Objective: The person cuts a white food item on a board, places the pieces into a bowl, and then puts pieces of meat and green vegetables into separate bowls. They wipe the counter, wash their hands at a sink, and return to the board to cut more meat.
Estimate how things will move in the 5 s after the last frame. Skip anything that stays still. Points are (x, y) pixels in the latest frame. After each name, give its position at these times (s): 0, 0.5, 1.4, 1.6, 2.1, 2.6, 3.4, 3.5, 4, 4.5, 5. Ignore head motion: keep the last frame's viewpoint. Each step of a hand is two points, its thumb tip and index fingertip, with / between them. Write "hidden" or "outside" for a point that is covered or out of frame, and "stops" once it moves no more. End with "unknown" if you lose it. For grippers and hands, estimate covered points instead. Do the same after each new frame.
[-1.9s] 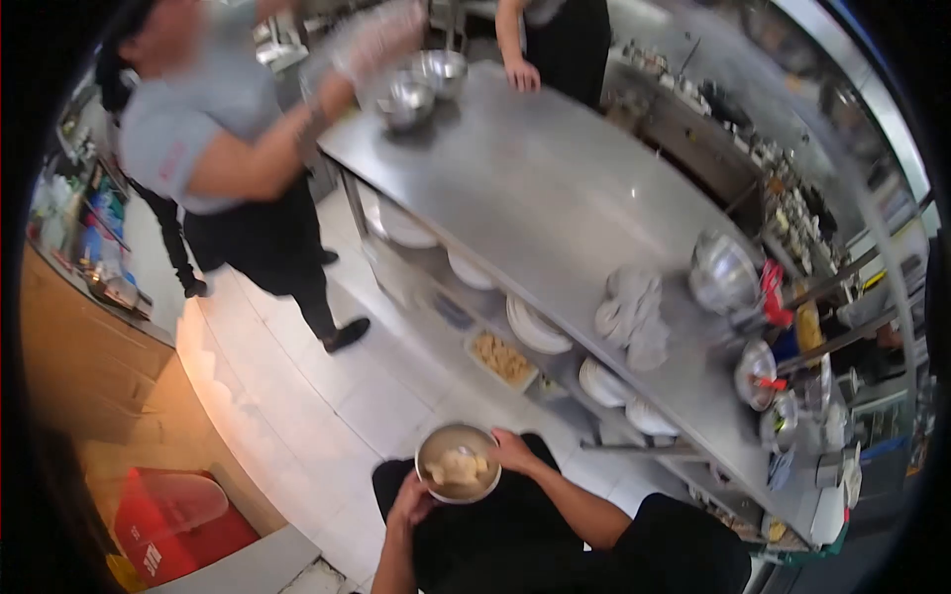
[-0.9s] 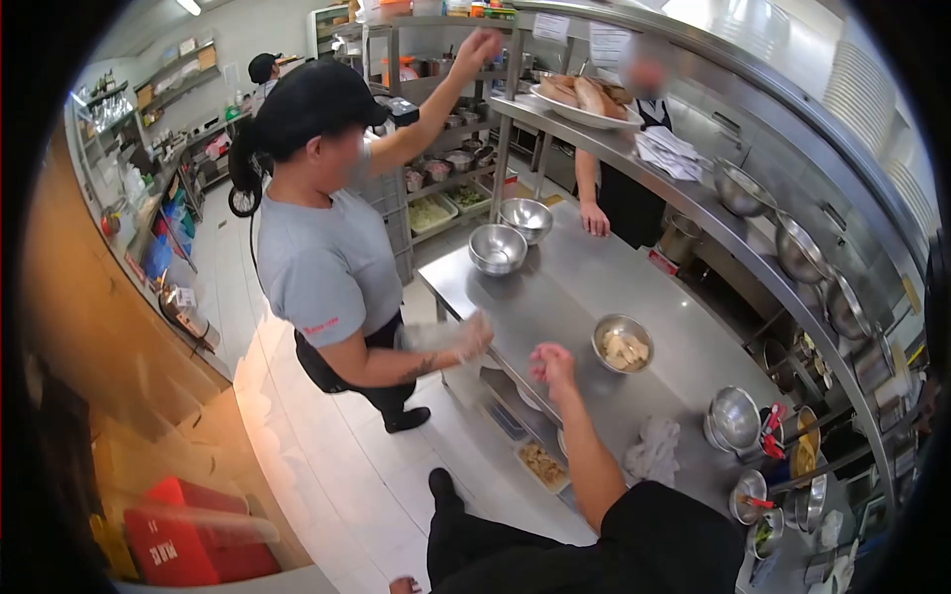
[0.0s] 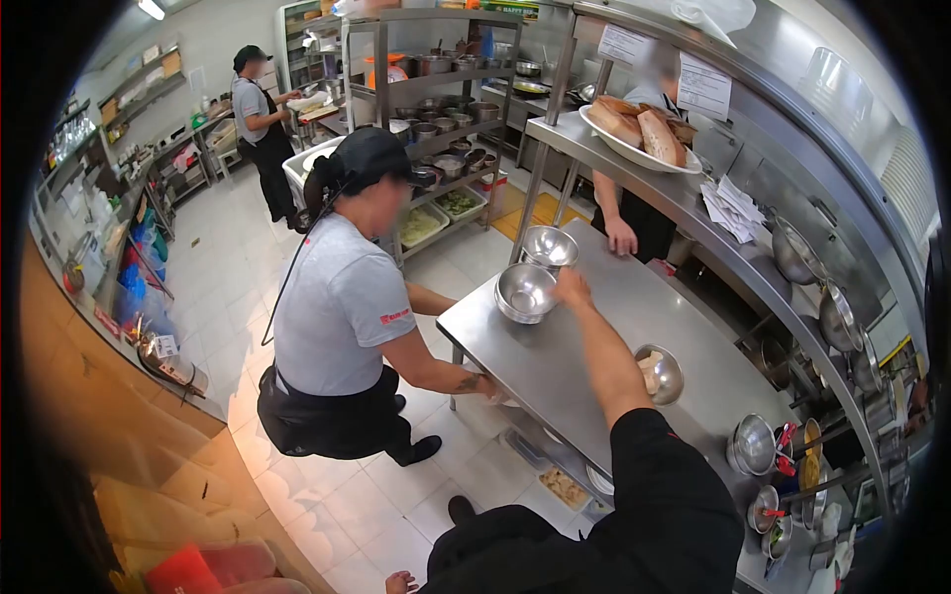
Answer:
small steel bowl: (528, 290) (527, 292) (554, 278) (595, 290) (678, 504) outside (801, 574) stops
left hand: (402, 571)/(409, 573) (391, 559)/(392, 555) (408, 579)/(407, 575) (428, 593)/(427, 590) outside outside outside outside outside outside outside
right hand: (560, 286)/(562, 282) (555, 303)/(555, 303) (573, 286)/(576, 286) (619, 300)/(619, 297) (696, 509)/(693, 506) outside outside unknown

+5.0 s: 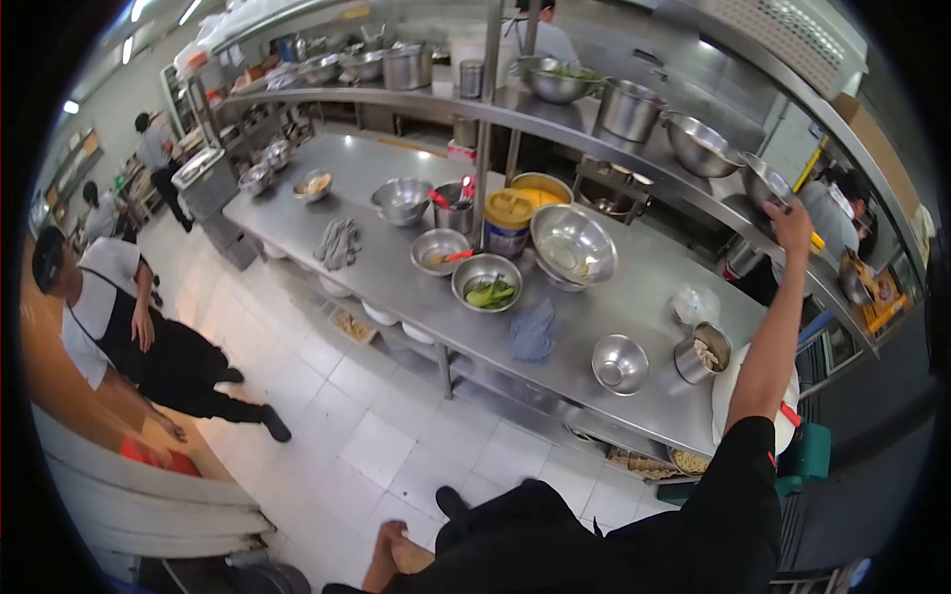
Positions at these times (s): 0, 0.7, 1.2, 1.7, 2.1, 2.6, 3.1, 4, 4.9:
small steel bowl: (618, 364) (618, 364) (620, 365) (614, 387) stops
large steel mixing bowl: (767, 184) (789, 313) (693, 353) (650, 337) stops
handful of white tofu pieces: hidden (782, 317) (687, 356) (645, 343) (645, 335) (643, 348) (640, 352) (615, 388) (614, 389)
left hand: (410, 526)/(415, 525) (514, 458)/(513, 460) (604, 392)/(607, 361) (598, 420)/(599, 403) stops
right hand: (763, 203)/(780, 210) (792, 359)/(807, 351) (691, 390)/(704, 384) (653, 371)/(657, 364) (646, 355)/(646, 332) (640, 358)/(631, 338) (641, 357)/(630, 349) (644, 340)/(641, 330) (661, 379)/(664, 368)

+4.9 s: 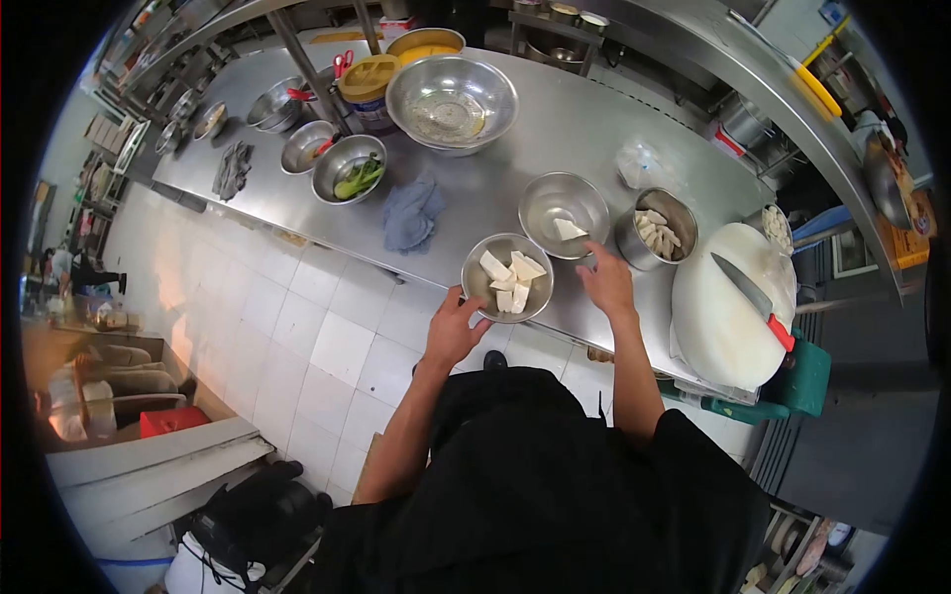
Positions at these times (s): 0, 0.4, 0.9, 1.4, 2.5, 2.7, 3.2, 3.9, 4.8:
small steel bowl: (507, 278) (477, 298) (413, 325) (314, 341) (174, 264) (178, 218) (205, 130) (202, 118) (202, 118)
small steel bowl: hidden (169, 138) (169, 138) (169, 138) (169, 138) (169, 138) (169, 138) (171, 137) (113, 119)
large steel mixing bowl: (565, 215) (554, 203) (694, 20) (741, 3) hidden hidden hidden hidden hidden
handful of white tofu pieces: (505, 284) (477, 305) (415, 332) (317, 348) (175, 268) (180, 222) (205, 134) (202, 121) (202, 121)
left hand: (487, 324)/(483, 306) (457, 342)/(454, 325) (399, 370)/(394, 354) (314, 383)/(306, 367) (171, 289)/(162, 283) (161, 294)/(152, 290) (178, 345)/(174, 339) (185, 319)/(186, 324) (164, 299)/(168, 300)
right hand: (580, 269)/(587, 253) (577, 258)/(584, 244) (769, 136)/(779, 116) (770, 37)/(784, 42) (183, 253)/(184, 248) (175, 209)/(179, 203) (197, 137)/(206, 132) (175, 128)/(180, 122) (114, 104)/(110, 87)

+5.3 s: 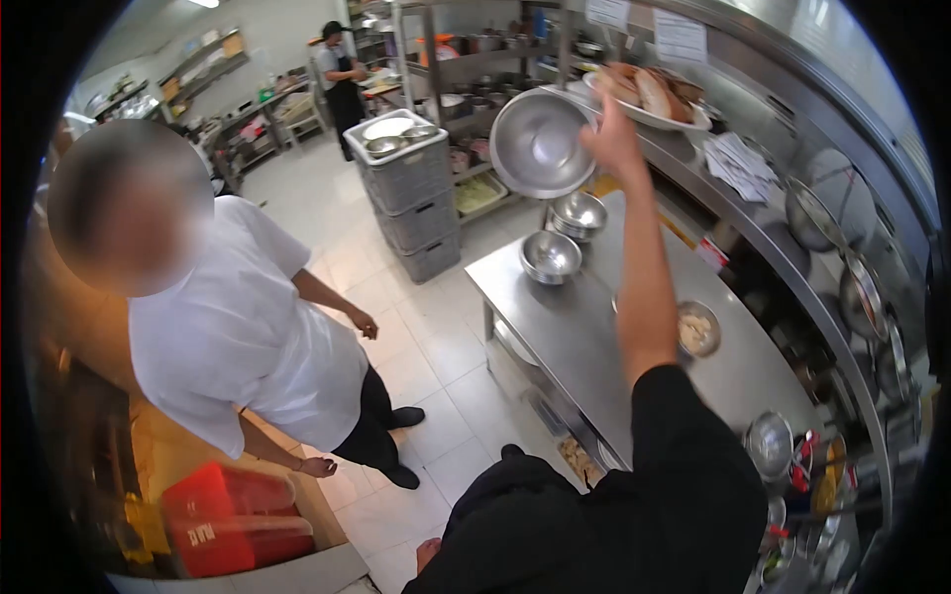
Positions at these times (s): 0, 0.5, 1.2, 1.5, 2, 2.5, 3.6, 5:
small steel bowl: (545, 144) (580, 531) outside outside outside outside hidden hidden
left hand: (440, 540)/(439, 537) (432, 510)/(435, 512) (598, 588)/(595, 585) outside outside outside unknown
right hand: (586, 136)/(595, 94) (605, 541)/(605, 536) outside outside outside unknown

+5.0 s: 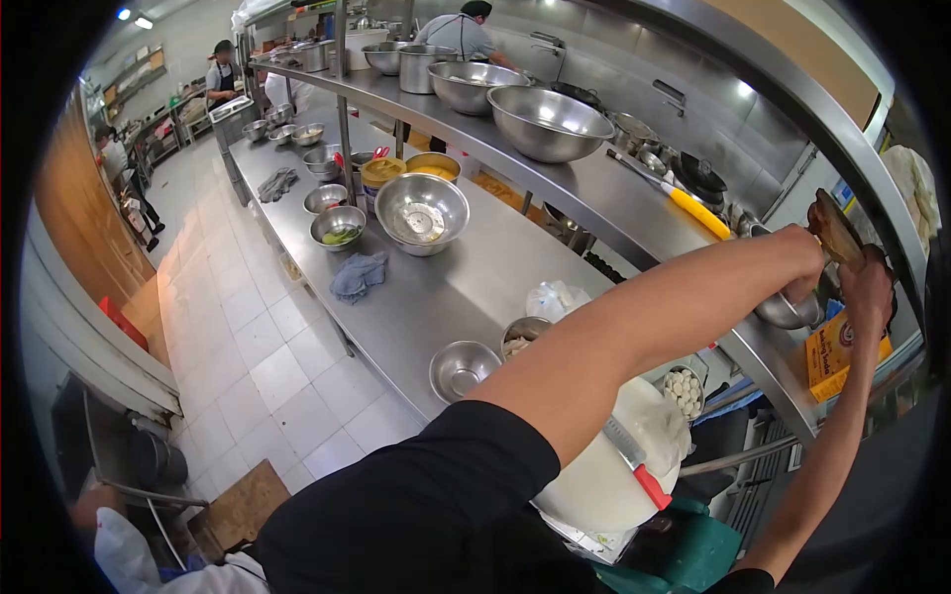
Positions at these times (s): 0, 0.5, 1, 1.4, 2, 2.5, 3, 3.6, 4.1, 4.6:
large slab of roast pork: (837, 232) (841, 230) (834, 264) (796, 279) (798, 294) (815, 308) (791, 288) (805, 236) (785, 246) (787, 259)
small chunk of roast pork: hidden hidden (814, 227) (744, 262) (756, 281) (759, 288) (757, 301) (769, 314) stops
left hand: (785, 296)/(786, 285) (790, 302)/(796, 282) (792, 240)/(822, 217) (739, 282)/(766, 245) (751, 307)/(774, 263) (748, 307)/(781, 278) (744, 314)/(782, 294) (754, 329)/(790, 302) (752, 328)/(788, 302) (745, 332)/(789, 300)
right hand: (851, 267)/(866, 249) (855, 263)/(869, 247) (844, 286)/(860, 273) (815, 300)/(821, 276) (802, 305)/(807, 284) (838, 291)/(839, 257) (803, 311)/(799, 280) (820, 273)/(831, 254) (799, 287)/(811, 258) (858, 337)/(867, 312)

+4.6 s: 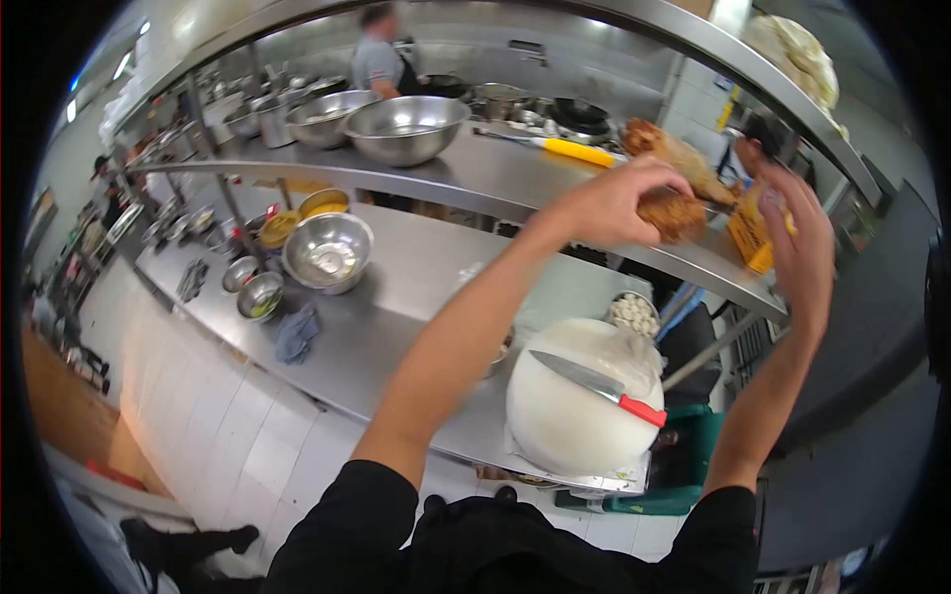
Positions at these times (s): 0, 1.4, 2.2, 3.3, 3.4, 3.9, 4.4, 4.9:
small chunk of roast pork: (669, 215) (572, 407) (582, 403) stops
chef's knife with red handle: (599, 386) (611, 401) (617, 393) (587, 385) (590, 387) (609, 404) (582, 388) (581, 391)
left hand: (650, 242)/(682, 197) (565, 423)/(576, 398) (565, 406)/(575, 396) (566, 407)/(576, 398) (568, 410)/(579, 401) (572, 422)/(586, 411) stops
right hand: (768, 203)/(768, 178) (642, 435)/(639, 417) (639, 446)/(642, 436) (613, 436)/(614, 426) (615, 439)/(616, 429) (634, 458)/(635, 449) (600, 442)/(603, 436) (598, 440)/(601, 435)

